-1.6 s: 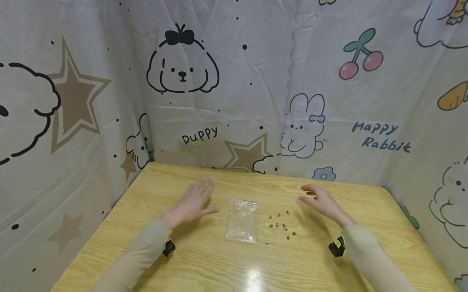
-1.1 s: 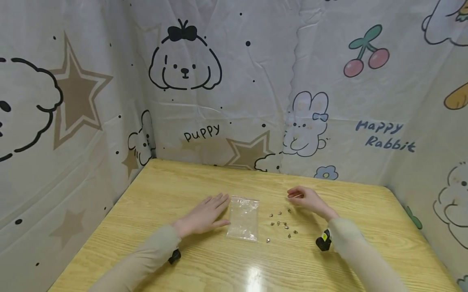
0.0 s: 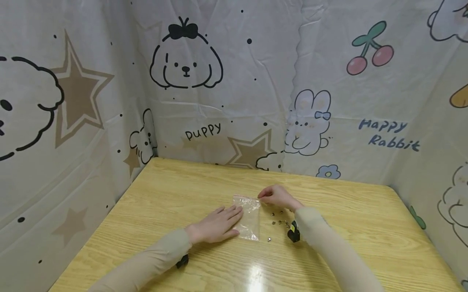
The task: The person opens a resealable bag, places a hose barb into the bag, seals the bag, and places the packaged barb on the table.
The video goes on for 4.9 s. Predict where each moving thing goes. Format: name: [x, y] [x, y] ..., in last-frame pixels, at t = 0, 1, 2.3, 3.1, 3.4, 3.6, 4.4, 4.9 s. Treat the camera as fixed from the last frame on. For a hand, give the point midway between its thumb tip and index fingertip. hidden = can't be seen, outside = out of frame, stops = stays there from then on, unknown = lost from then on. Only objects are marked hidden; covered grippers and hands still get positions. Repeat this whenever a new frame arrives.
left hand: [241, 219] [240, 217] [240, 216] [247, 212] [248, 210] stops
right hand: [259, 197] [258, 202] [256, 213] [254, 211] stops

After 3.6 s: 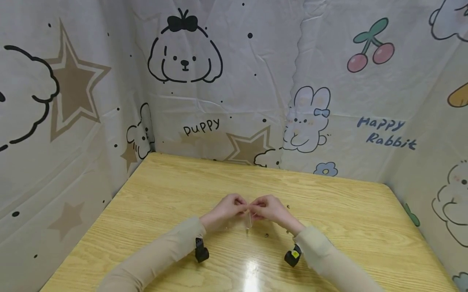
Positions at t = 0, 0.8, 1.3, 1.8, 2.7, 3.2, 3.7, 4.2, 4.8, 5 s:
left hand: [247, 205] [247, 205] [248, 203] [247, 205] [248, 204] [245, 204] [242, 202] [238, 200] [242, 198] [244, 198]
right hand: [248, 207] [249, 207] [249, 207] [250, 207] [252, 207] [254, 205] [258, 203] [262, 202] [259, 200] [259, 200]

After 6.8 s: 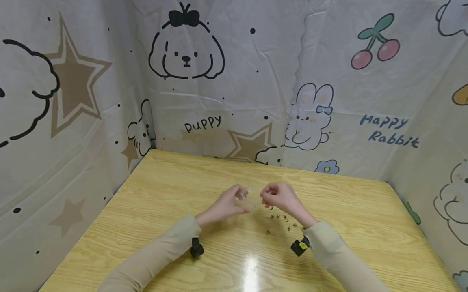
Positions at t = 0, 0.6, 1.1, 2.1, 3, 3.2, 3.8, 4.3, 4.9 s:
small metal hose barb: hidden hidden hidden [288, 206] [288, 205] [288, 204] [290, 204] [290, 203] [276, 190]
right hand: [261, 194] [262, 195] [263, 194] [282, 195] [288, 201] [287, 201] [288, 201] [289, 199] [276, 189]

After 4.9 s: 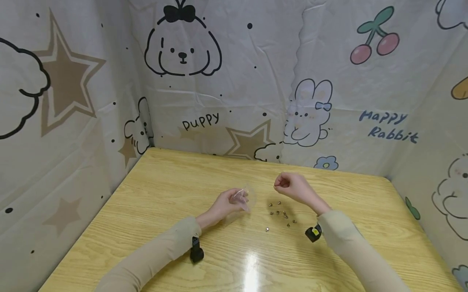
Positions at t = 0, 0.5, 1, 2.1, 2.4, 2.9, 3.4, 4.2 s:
small metal hose barb: [275, 187] [256, 189] [253, 188] hidden hidden hidden hidden hidden
small metal hose barb: [279, 203] [279, 203] [279, 203] [279, 203] [279, 203] [278, 203] [278, 202] [271, 188]
right hand: [274, 187] [256, 187] [254, 185] [279, 200] [279, 201] [278, 201] [278, 201] [269, 187]

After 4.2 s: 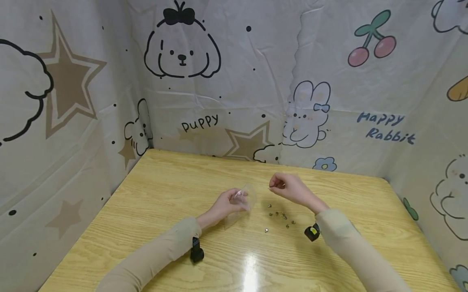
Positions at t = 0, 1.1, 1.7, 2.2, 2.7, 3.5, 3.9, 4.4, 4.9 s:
small metal hose barb: [270, 189] [257, 187] hidden hidden hidden hidden hidden hidden hidden
small metal hose barb: [293, 222] [293, 222] [293, 222] [293, 222] [293, 222] [278, 195] [262, 189] [255, 188] hidden
right hand: [269, 188] [257, 184] [282, 200] [292, 216] [291, 220] [276, 194] [261, 187] [255, 185] [273, 195]

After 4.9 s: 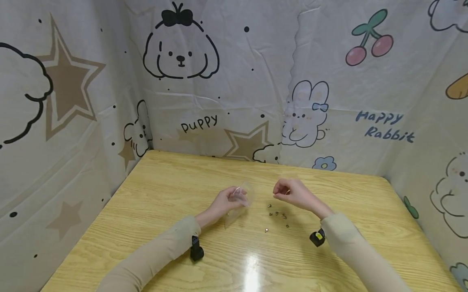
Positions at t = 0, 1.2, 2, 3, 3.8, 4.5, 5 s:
small metal hose barb: [283, 214] [282, 214] [277, 205] [251, 187] hidden hidden hidden
small metal hose barb: [284, 217] [284, 217] [284, 217] [284, 217] [284, 217] [284, 218] [282, 207]
right hand: [273, 194] [280, 213] [278, 205] [252, 186] [281, 207] [282, 217] [281, 205]

